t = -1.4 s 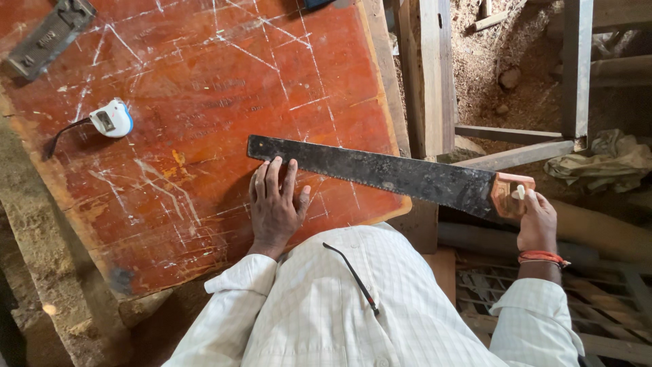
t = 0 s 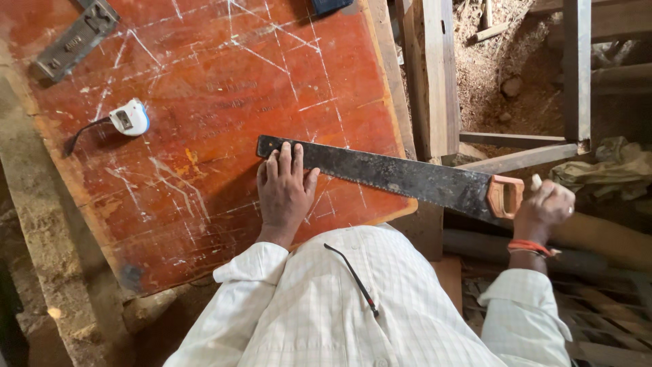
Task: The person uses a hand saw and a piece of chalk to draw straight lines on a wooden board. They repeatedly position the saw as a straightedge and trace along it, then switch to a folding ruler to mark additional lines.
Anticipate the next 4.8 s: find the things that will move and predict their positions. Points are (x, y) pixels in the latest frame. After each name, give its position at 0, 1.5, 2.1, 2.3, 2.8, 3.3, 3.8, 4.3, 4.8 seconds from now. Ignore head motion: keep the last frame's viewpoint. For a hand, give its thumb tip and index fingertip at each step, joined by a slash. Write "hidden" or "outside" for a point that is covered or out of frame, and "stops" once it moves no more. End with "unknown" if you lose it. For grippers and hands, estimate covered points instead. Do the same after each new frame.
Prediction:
hand saw with orange handle: (397, 175) (381, 183) (378, 183) (377, 182) (387, 181) (396, 176) (403, 176) (424, 171) (290, 154)
piece of white chalk: (536, 181) (317, 141) (316, 144) (317, 145) (348, 130) (381, 115) (497, 166) (504, 129) (385, 150)
left hand: (316, 168)/(297, 144) (316, 177)/(291, 146) (318, 175)/(291, 144) (318, 175)/(292, 144) (318, 174)/(293, 144) (319, 170)/(293, 142) (317, 171)/(293, 142) (315, 169)/(291, 141) (237, 147)/(217, 109)
right hand: (539, 179)/(535, 182) (325, 140)/(322, 134) (322, 144)/(318, 141) (320, 145)/(316, 141) (347, 143)/(342, 145) (391, 115)/(384, 109) (498, 167)/(501, 162) (507, 132)/(512, 131) (390, 166)/(394, 152)

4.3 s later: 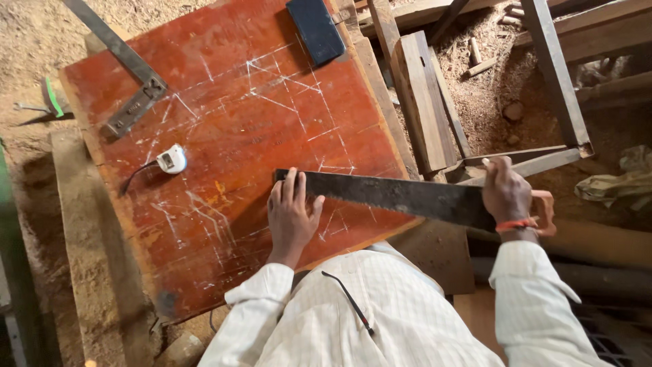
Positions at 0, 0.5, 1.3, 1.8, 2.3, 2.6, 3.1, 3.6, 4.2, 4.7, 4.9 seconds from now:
hand saw with orange handle: (418, 198) (298, 179) (174, 135) (163, 124) (174, 116) (178, 117) (178, 114) stops
piece of white chalk: (486, 162) (378, 174) (294, 243) (236, 143) (265, 94) (267, 80) (273, 82) (268, 72) (267, 72) (234, 87) (236, 84)
left hand: (321, 196)/(300, 173) (256, 169)/(242, 146) (172, 148)/(167, 122) (168, 140)/(163, 108) (169, 130)/(173, 103) (170, 130)/(176, 104) (171, 126)/(176, 101) stops
right hand: (489, 164)/(493, 163) (384, 187)/(387, 176) (291, 251)/(296, 245) (234, 145)/(241, 144) (265, 97)/(271, 96) (270, 84)/(273, 82) (276, 85)/(279, 86) (271, 75)/(272, 74) (271, 75)/(270, 75) (236, 90)/(235, 91) (236, 89)/(236, 88)

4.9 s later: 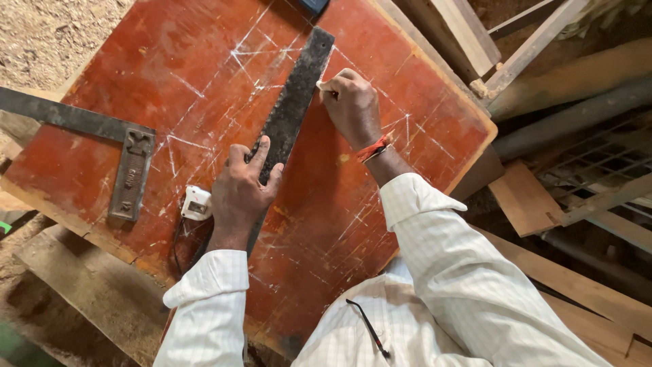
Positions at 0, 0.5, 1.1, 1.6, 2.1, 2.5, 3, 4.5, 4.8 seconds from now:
hand saw with orange handle: (276, 153) (236, 299) (295, 351) (330, 364) outside outside outside outside outside
piece of white chalk: (320, 85) (444, 122) (387, 110) (407, 124) (397, 104) (339, 148) (304, 196) hidden hidden
white and blue tape measure: (198, 204) (198, 204) (198, 204) (198, 204) (198, 204) (198, 204) (198, 204) (198, 204) (213, 197)
left hand: (280, 168)/(265, 141) (233, 230)/(210, 209) (299, 340)/(270, 342) (335, 351)/(306, 362) (348, 355)/outside outside outside outside outside
right hand: (323, 90)/(322, 89) (464, 123)/(441, 116) (398, 117)/(381, 96) (408, 118)/(392, 103) (406, 99)/(387, 81) (349, 144)/(336, 140) (309, 193)/(288, 182) (268, 235)/(249, 203) (221, 245)/(220, 227)

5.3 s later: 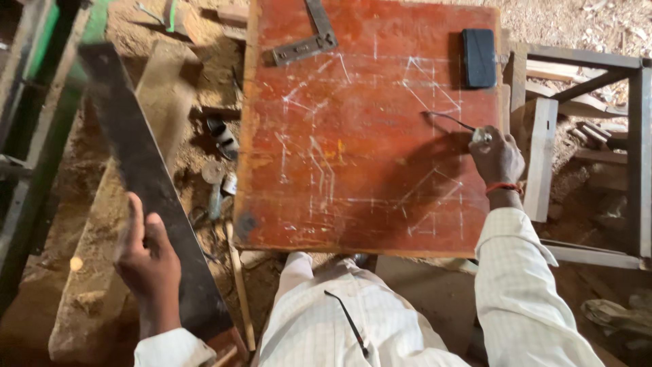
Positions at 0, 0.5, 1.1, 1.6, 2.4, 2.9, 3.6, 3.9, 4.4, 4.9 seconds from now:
hand saw with orange handle: (158, 204) (196, 208) (472, 163) (553, 200) (549, 190) (549, 190) (549, 190) (549, 190) (549, 190) (500, 205)
white and blue tape measure: (481, 138) (479, 134) (479, 134) (479, 134) (479, 134) (478, 131) (395, 260) (386, 259) (349, 244) (334, 195)
left hand: (154, 215)/(130, 195) (141, 186)/(71, 166) (423, 111)/(402, 103) (356, 186)/(349, 170) (284, 189)/(281, 177) (281, 250)/(274, 239) (414, 261)/(406, 228) (406, 267)/(397, 230) (380, 252)/(357, 235) (341, 205)/(345, 184)
right hand: (476, 142)/(486, 128) (471, 175)/(459, 169) (516, 250)/(504, 249) (526, 264)/(511, 265) (517, 203)/(530, 194) (481, 125)/(491, 128) (427, 272)/(422, 248) (422, 273)/(420, 248) (496, 219)/(498, 218) (490, 255)/(485, 260)

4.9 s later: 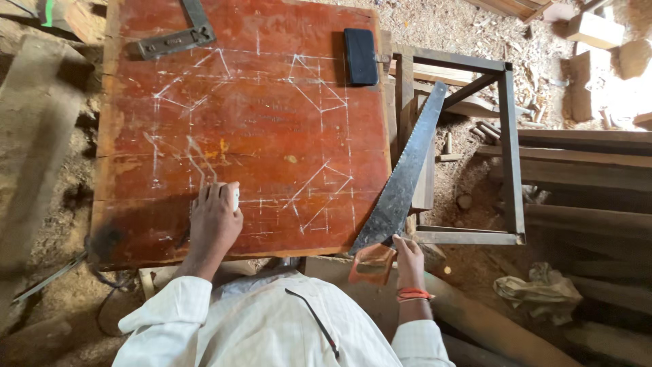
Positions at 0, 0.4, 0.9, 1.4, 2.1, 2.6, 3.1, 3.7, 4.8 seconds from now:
hand saw with orange handle: (402, 189) (436, 206) (402, 235) (468, 186) (403, 221) (403, 217) (402, 215) (401, 216) (399, 196)
white and blue tape measure: (233, 198) (248, 193) (242, 194) stops
left hand: (234, 209)/(234, 185) (265, 200)/(259, 178) (336, 193)/(311, 163) (361, 189)/(348, 168) (349, 184)/(313, 158) (352, 189)/(320, 160) stops
right hand: (398, 237)/(395, 243) (444, 259)/(427, 268) (465, 272)/(472, 277) (500, 256)/(499, 274) (461, 264)/(463, 267) (461, 251)/(468, 256) (467, 237)/(471, 246) (461, 252)/(472, 256) (365, 167)/(363, 156)

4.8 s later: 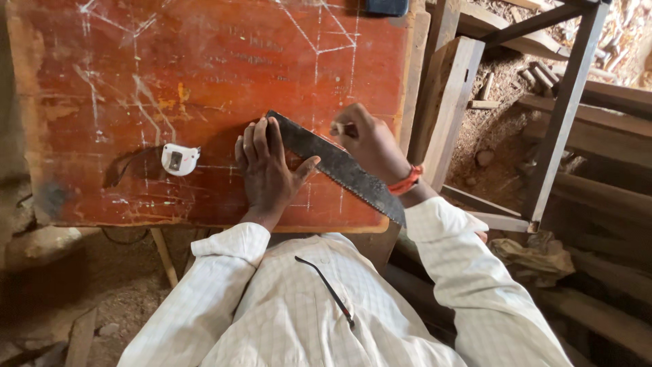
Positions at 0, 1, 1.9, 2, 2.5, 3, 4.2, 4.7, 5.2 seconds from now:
hand saw with orange handle: (367, 187) (369, 184) (384, 190) (388, 190) (408, 198) (185, 1) outside outside outside
piece of white chalk: (335, 129) (320, 128) hidden hidden hidden hidden hidden hidden hidden
white and blue tape measure: (180, 159) (180, 159) (180, 159) (180, 159) (180, 159) (180, 159) (180, 159) (150, 179) (204, 286)
left hand: (319, 158)/(269, 118) (320, 158)/(271, 117) (321, 155)/(272, 115) (318, 154)/(268, 115) (301, 140)/(254, 102) (175, 21)/outside outside outside outside
right hand: (337, 133)/(335, 118) (328, 133)/(322, 131) (425, 153)/(423, 147) (441, 171)/(444, 166) (474, 191)/(481, 185) (282, 165)/(288, 152) (110, 152)/(158, 132) (102, 192)/(143, 174) (200, 307)/(197, 278)

